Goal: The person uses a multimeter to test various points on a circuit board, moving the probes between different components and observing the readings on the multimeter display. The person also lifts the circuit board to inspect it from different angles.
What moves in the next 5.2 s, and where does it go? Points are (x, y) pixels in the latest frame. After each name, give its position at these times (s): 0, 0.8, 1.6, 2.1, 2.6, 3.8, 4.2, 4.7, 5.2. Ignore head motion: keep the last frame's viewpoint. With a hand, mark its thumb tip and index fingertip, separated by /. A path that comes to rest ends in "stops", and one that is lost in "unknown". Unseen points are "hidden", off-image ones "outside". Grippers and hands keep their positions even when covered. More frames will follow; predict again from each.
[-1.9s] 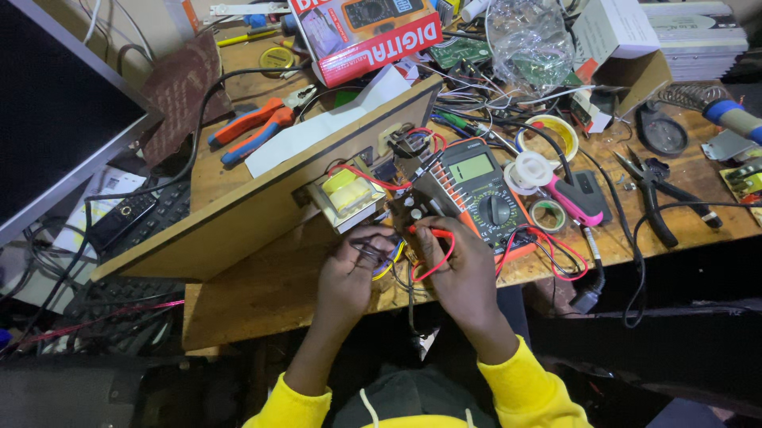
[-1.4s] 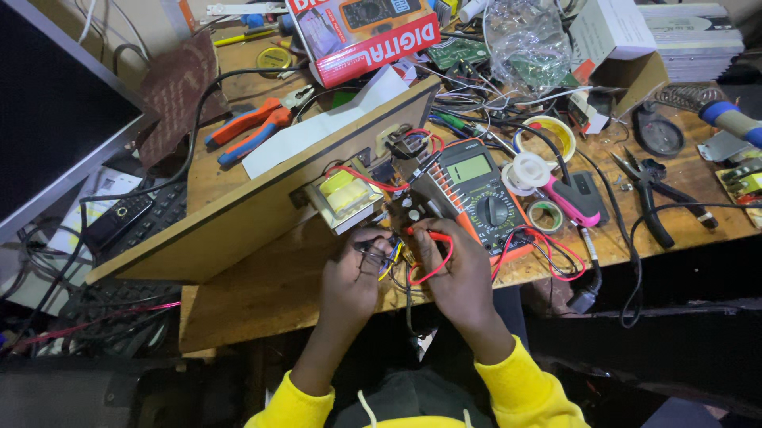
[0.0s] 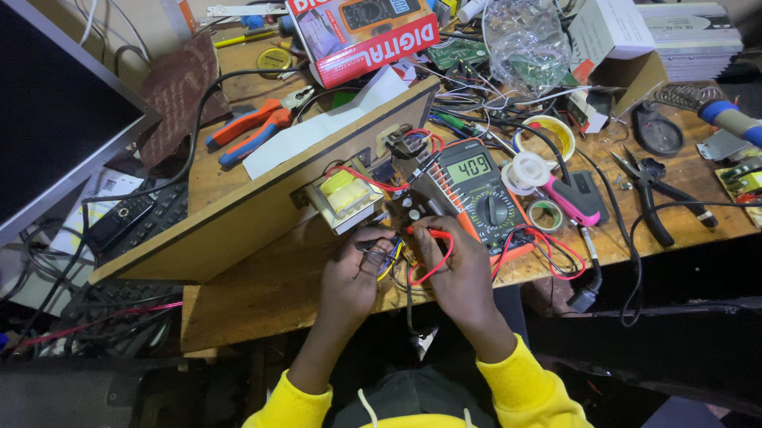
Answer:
red multimeter probe: (429, 233) (439, 240) (434, 248) stops
black multimeter probe: (367, 245) (367, 245) (374, 251) (375, 252) (383, 259) stops
left hand: (381, 238)/(390, 236) (382, 241)/(390, 236) (390, 251)/(396, 245) (391, 250)/(397, 244) (402, 249)/(408, 243) (403, 253)/(408, 243) stops
right hand: (420, 229)/(416, 229) (432, 233)/(425, 238) (423, 241)/(421, 243) stops

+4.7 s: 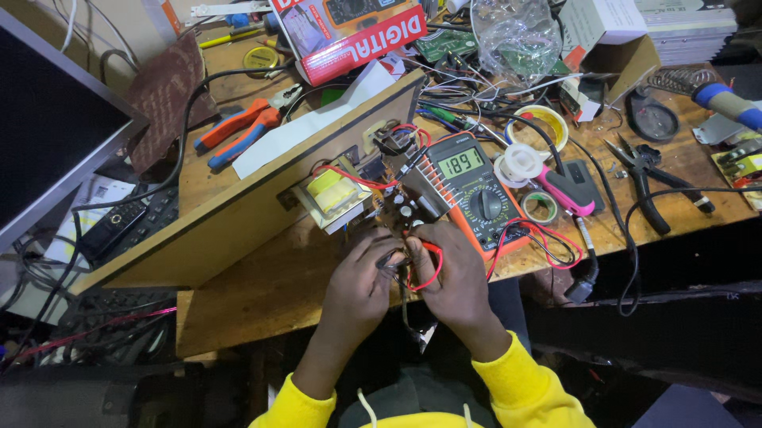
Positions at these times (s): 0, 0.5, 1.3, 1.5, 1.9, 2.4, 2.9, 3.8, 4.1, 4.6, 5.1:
red multimeter probe: (424, 245) (428, 243) (446, 267) (446, 264) (444, 266) (445, 265) (447, 262) (444, 264) (444, 264) (443, 263) (429, 249)
black multimeter probe: (385, 258) (381, 257) (379, 264) (378, 264) (378, 263) (377, 265) (373, 268) (377, 270) (377, 271) (376, 268) (362, 264)
left hand: (403, 255)/(406, 244) (398, 254)/(402, 246) (393, 256)/(401, 256) (391, 256)/(399, 258) (394, 258)/(400, 256) (395, 262)/(397, 259) (393, 263)/(396, 265) (392, 263)/(397, 264) (392, 263)/(397, 266) (391, 261)/(394, 265) (379, 259)/(387, 255)
right hand: (411, 242)/(409, 240) (414, 240)/(412, 237) (433, 261)/(427, 259) (432, 260)/(428, 257) (420, 261)/(421, 251) (420, 257)/(420, 250) (427, 258)/(428, 253) (420, 259)/(423, 254) (419, 259)/(423, 252) (420, 258)/(423, 254) (409, 248)/(409, 246)

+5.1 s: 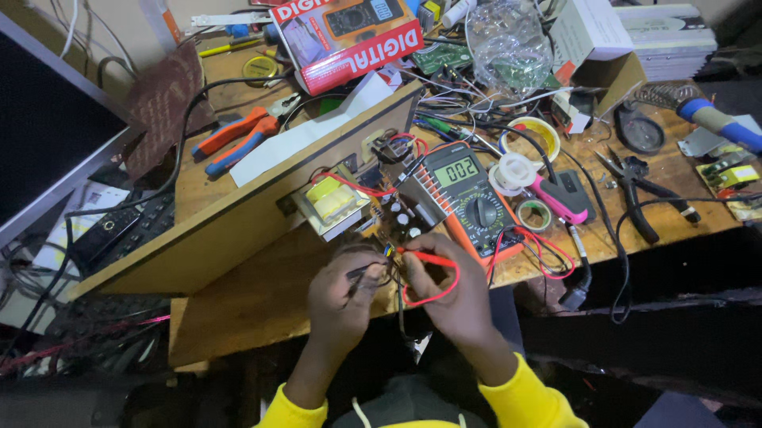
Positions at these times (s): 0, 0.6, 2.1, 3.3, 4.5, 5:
red multimeter probe: (426, 257) (416, 245) (417, 240) (416, 242) (420, 247) (423, 247)
left hand: (377, 266)/(384, 263) (369, 255)/(373, 246) (360, 258)/(371, 244) (363, 257)/(371, 245) stops
right hand: (407, 256)/(407, 253) (398, 248)/(397, 239) (397, 236)/(401, 251) (397, 241)/(397, 243) (409, 245)/(409, 246) (412, 243)/(407, 238)

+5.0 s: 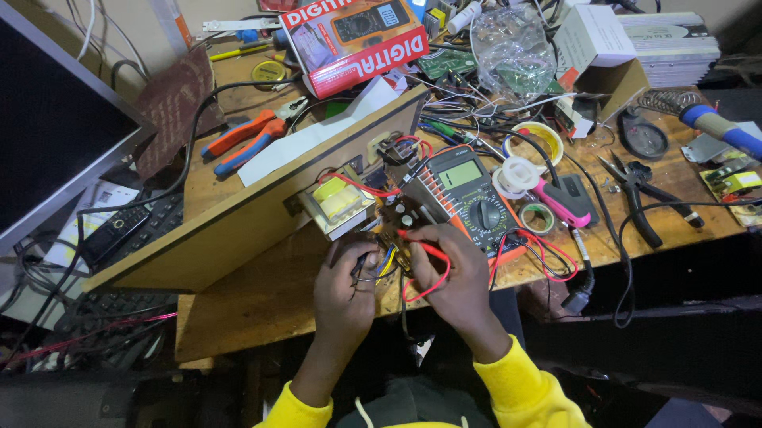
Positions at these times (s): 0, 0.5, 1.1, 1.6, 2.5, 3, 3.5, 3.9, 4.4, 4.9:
black multimeter probe: (360, 264) (361, 261) (363, 249) (369, 244) stops
left hand: (372, 255)/(379, 249) (373, 252)/(380, 244) (365, 280)/(371, 237) (377, 246)/(378, 230) (375, 247)/(375, 230) (380, 241)/(381, 234) (379, 244)/(383, 237) (380, 243)/(382, 236) (385, 245)/(388, 236) (386, 244)/(386, 236)

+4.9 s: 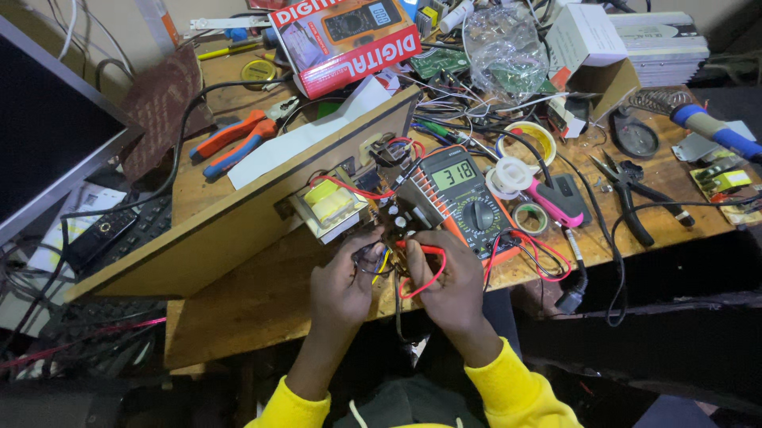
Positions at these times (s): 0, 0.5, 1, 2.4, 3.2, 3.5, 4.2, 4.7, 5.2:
left hand: (379, 246)/(379, 238) (379, 249)/(382, 243) (379, 249)/(383, 243) (377, 249)/(383, 237) (381, 251)/(383, 240) (385, 247)/(383, 239) (380, 245)/(382, 239) (380, 244)/(380, 238) (376, 261)/(380, 246)

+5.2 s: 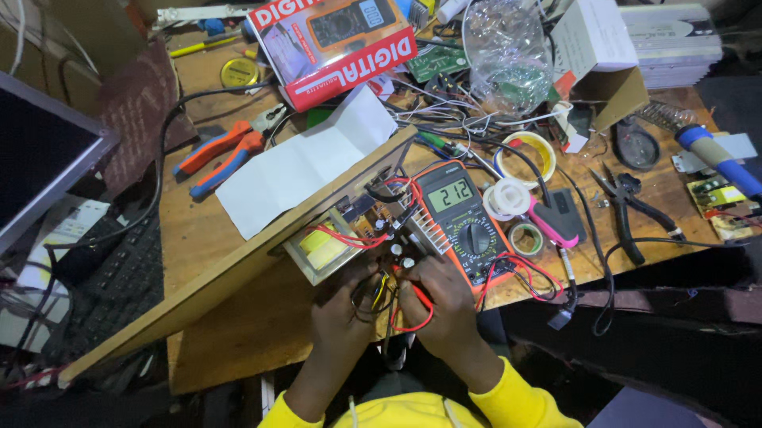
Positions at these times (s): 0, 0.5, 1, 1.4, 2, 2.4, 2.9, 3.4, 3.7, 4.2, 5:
red multimeter probe: (417, 291) (441, 292) (451, 318) (451, 319) (419, 299) (414, 291) (399, 303) stops
black multimeter probe: (362, 289) (362, 303) (365, 311) (357, 315) (355, 296) (356, 297) stops
brown circuit board with capacitors and heat sink: (391, 251) (391, 254) (393, 259) (394, 268) (393, 262) (392, 256) stops
left hand: (372, 287)/(376, 269) (378, 300)/(382, 288) (380, 305)/(385, 281) (370, 312)/(378, 279) (368, 297)/(373, 271) stops
right hand: (402, 280)/(407, 288) (428, 290)/(415, 278) (431, 302)/(415, 282) (432, 308)/(420, 295) (409, 296)/(408, 292) (401, 288)/(402, 280) (388, 295)/(380, 276) (388, 298)/(381, 281) stops

